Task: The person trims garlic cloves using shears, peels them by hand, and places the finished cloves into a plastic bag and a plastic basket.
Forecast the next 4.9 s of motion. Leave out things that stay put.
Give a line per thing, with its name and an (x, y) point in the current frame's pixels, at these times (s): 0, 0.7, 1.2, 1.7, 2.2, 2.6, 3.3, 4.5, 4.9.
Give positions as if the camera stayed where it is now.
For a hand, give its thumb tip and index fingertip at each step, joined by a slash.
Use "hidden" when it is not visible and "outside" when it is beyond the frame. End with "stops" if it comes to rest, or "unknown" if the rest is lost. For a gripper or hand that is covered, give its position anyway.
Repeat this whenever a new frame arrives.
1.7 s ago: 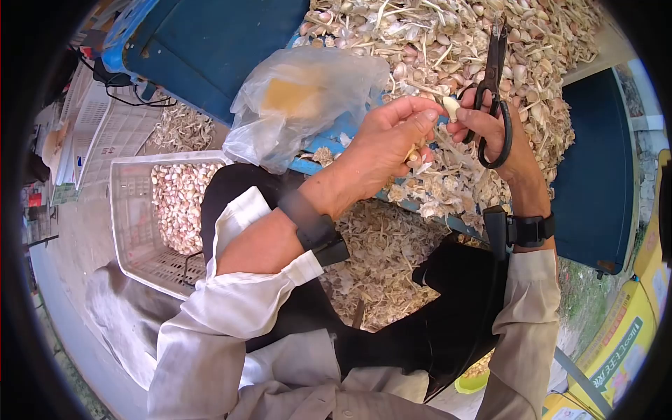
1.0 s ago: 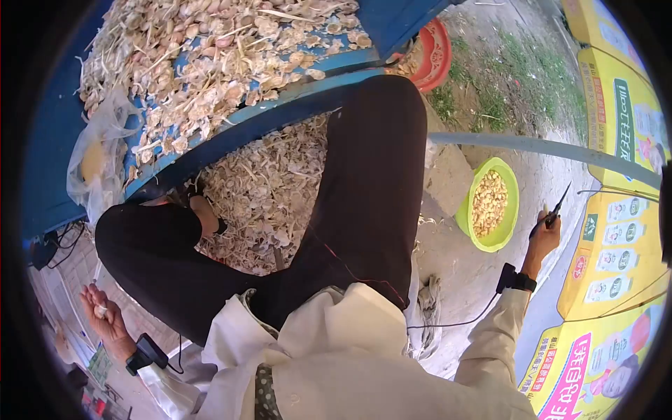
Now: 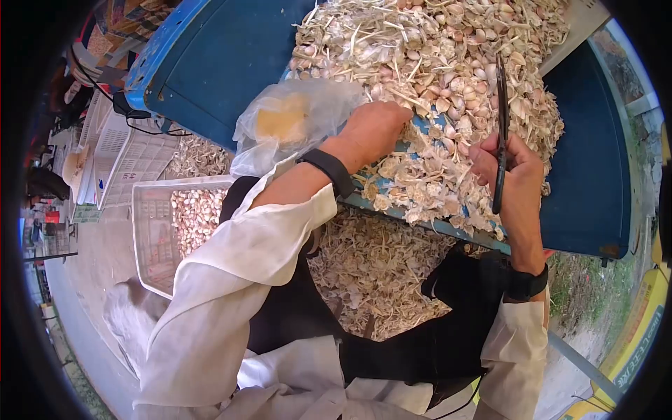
black metal shears: (502, 131) (434, 158) (419, 103) (424, 93) (433, 136) (417, 78) (409, 81) (418, 79) (432, 85)
handful of garlic cloves: hidden (391, 111) (370, 142) (393, 127) (383, 111) (361, 138) (376, 116) (377, 134) (381, 135)
left hand: (399, 122)/(404, 118) (391, 114)/(399, 104) (372, 118)/(375, 121) (397, 118)/(401, 118) (384, 108)/(391, 102) (370, 104)/(378, 107) (380, 109)/(383, 117) (368, 104)/(392, 108) (368, 100)/(393, 111)
right hand: (472, 149)/(481, 151) (416, 175)/(444, 183) (419, 112)/(429, 113) (415, 112)/(424, 109) (418, 156)/(455, 154) (411, 94)/(422, 95) (402, 97)/(414, 99) (419, 95)/(431, 94) (419, 103)/(427, 98)

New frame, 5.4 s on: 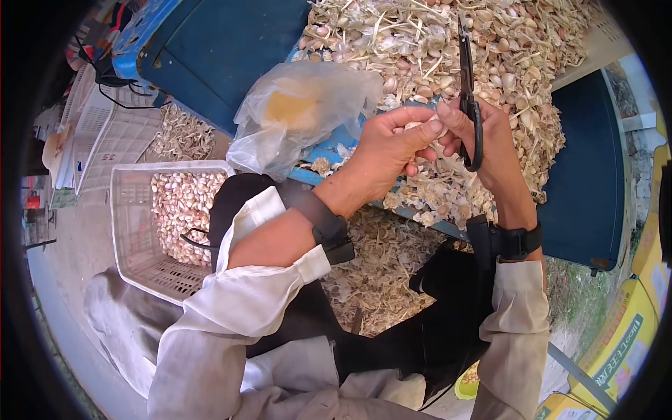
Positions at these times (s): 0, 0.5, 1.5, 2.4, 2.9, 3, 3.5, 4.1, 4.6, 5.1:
black metal shears: (467, 100) (469, 176) (489, 125) (486, 167) (454, 126) (464, 121) (499, 132) (532, 136) (490, 128) (497, 125)
handful of garlic cloves: hidden hidden hidden (445, 132) (435, 137) (439, 140) (452, 135) (432, 132) (444, 158) (454, 150)
left hand: (438, 125)/(435, 120) (433, 133)/(428, 123) (167, 175)/(162, 152) (443, 136)/(452, 128) (444, 142)/(434, 135) (454, 146)/(450, 139) (450, 130)/(457, 137) (432, 114)/(450, 129) (459, 134)/(460, 143) (466, 135)/(465, 137)
right hand: (442, 105)/(446, 113) (447, 187)/(475, 192) (469, 134)/(476, 138) (457, 181)/(475, 188) (453, 140)/(458, 132) (459, 143)/(468, 131) (473, 150)/(481, 146) (508, 144)/(513, 150) (478, 146)/(489, 143) (470, 142)/(477, 128)

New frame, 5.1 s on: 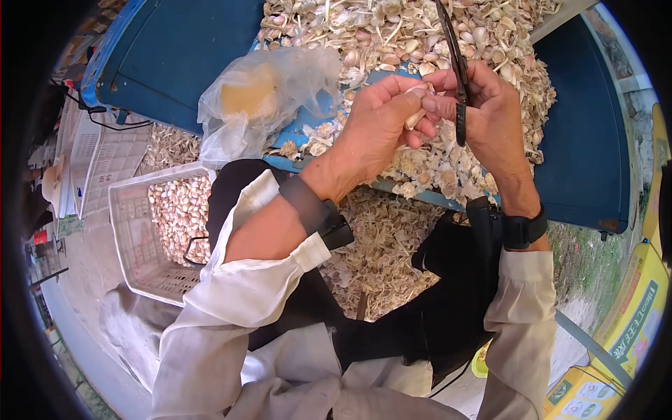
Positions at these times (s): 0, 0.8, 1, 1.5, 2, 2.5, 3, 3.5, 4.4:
black metal shears: (460, 73) (469, 63) (424, 70) (424, 57) (432, 101) (497, 72) (480, 100) (452, 81) (470, 76)
handful of garlic cloves: (416, 109) (388, 86) (368, 79) (390, 88) (380, 93) (378, 99) (389, 115) (401, 141) (391, 132)
left hand: (425, 90)/(428, 94) (386, 43)/(399, 43) (361, 35)/(378, 36) (414, 80)/(411, 88) (377, 56)/(381, 64) (380, 54)/(398, 60) (396, 70)/(407, 82) (412, 75)/(431, 104) (416, 82)/(430, 77)
right hand: (431, 97)/(438, 81) (449, 72)/(457, 70) (424, 84)/(433, 79) (410, 83)/(421, 75) (409, 130)/(455, 123) (469, 83)/(476, 94) (472, 113)/(482, 109) (436, 105)/(445, 85) (450, 98)/(464, 99)

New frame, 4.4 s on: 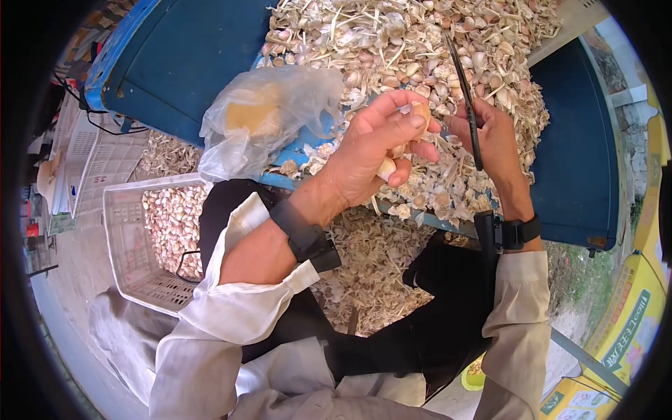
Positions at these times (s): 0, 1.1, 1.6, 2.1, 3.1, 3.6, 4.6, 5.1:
black metal shears: (468, 103) (411, 81) (476, 97) (485, 137) (459, 156) (487, 87) (458, 107) (417, 164)
handful of garlic cloves: (393, 160) (377, 160) (393, 130) (396, 127) (385, 120) (403, 133) (388, 133) (322, 136)
left hand: (420, 113)/(432, 106) (393, 122)/(399, 124) (411, 118)/(411, 109) (419, 140)/(417, 120) (415, 136)/(413, 117) (429, 141)/(426, 134) (388, 93)/(406, 98) (317, 89)/(340, 100)
right hand: (448, 124)/(462, 124) (419, 99)/(426, 90) (442, 121)/(461, 115) (463, 141)/(473, 157) (441, 172)/(471, 171) (442, 111)/(458, 106) (427, 122)/(433, 113) (416, 180)/(430, 176)

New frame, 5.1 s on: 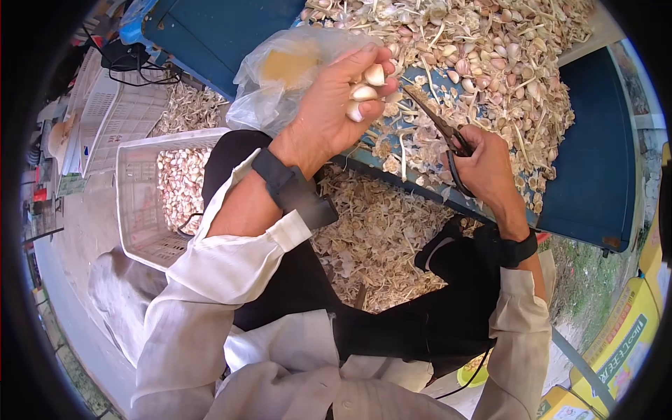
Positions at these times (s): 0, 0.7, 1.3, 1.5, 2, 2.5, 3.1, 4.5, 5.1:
black metal shears: (449, 136) (460, 85) (478, 113) (475, 122) (536, 133) (607, 187) (600, 176) (493, 53) (500, 127)
clear plastic bag with yellow contents: (286, 73) (286, 73) (286, 73) (289, 47) (297, 89) (281, 72) stops
handful of garlic cloves: (364, 91) (141, 202) hidden hidden hidden hidden hidden hidden hidden
handful of garlic cloves: hidden hidden hidden hidden hidden hidden hidden (463, 68) (442, 92)
left hand: (365, 46)/(386, 59) (124, 171)/(135, 170) (279, 106)/(301, 82) (348, 87)/(349, 64) (326, 60)/(322, 39) (468, 208)/(481, 174) (474, 121)/(467, 108) (464, 78)/(459, 82) (466, 110)/(451, 87)
right hand: (448, 153)/(461, 151) (426, 96)/(439, 97) (441, 128)/(451, 127) (445, 137)/(457, 133) (509, 141)/(515, 138) (590, 172)/(589, 177) (590, 161)/(588, 169) (482, 70)/(494, 71) (486, 148)/(520, 146)

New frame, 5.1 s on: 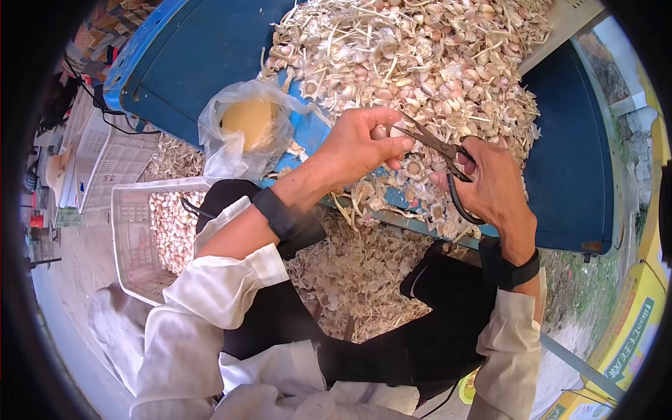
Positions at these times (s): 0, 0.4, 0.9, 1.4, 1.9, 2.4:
black metal shears: (449, 155) (489, 127) (457, 114) (475, 125) (449, 156) (444, 139)
handful of garlic cloves: (388, 131) (403, 134) (407, 153) (407, 144) (399, 126) (397, 114)
left hand: (411, 146)/(400, 123) (415, 146)/(415, 125) (415, 126)/(419, 132) (416, 125)/(421, 122) (401, 110)/(401, 109) (392, 91)/(402, 95)
right hand: (435, 180)/(474, 170) (465, 137)/(476, 162) (459, 128)/(470, 125) (445, 145)/(466, 145) (429, 174)/(466, 180) (422, 149)/(444, 189)

